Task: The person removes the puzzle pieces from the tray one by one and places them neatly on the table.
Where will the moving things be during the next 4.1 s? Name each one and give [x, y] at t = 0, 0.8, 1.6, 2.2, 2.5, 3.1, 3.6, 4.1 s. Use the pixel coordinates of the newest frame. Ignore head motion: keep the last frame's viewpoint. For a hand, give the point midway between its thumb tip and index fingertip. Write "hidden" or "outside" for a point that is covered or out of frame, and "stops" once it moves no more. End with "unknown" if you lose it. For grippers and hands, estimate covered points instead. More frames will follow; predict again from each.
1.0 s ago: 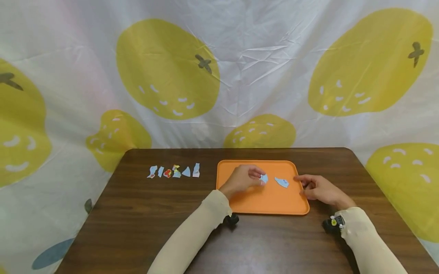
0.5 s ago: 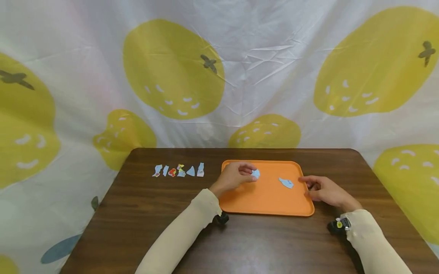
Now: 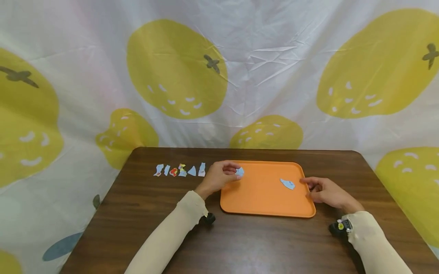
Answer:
small light blue puzzle piece: [240, 172] [203, 165] [166, 166] [154, 168] [151, 169] stops
left hand: [243, 170] [208, 164] [172, 165] [160, 165] [157, 166] [157, 167] [157, 167] [154, 160]

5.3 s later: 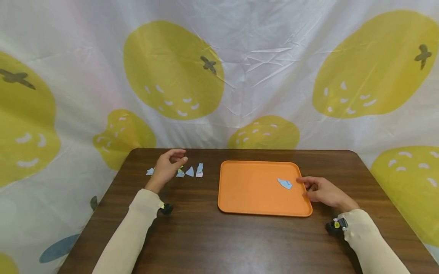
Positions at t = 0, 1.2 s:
left hand: [191, 154] [251, 165]

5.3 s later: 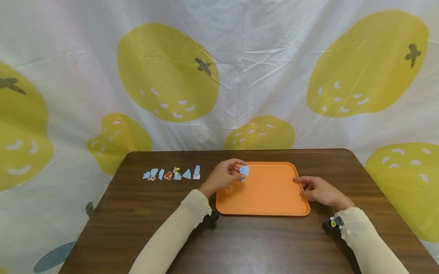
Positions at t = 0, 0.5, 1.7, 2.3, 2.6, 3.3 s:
larger light blue puzzle piece: [244, 172] [229, 166] [173, 160] [151, 164] [144, 164] [138, 173]
left hand: [247, 168] [233, 164] [180, 156] [158, 159] [152, 160] [145, 168]

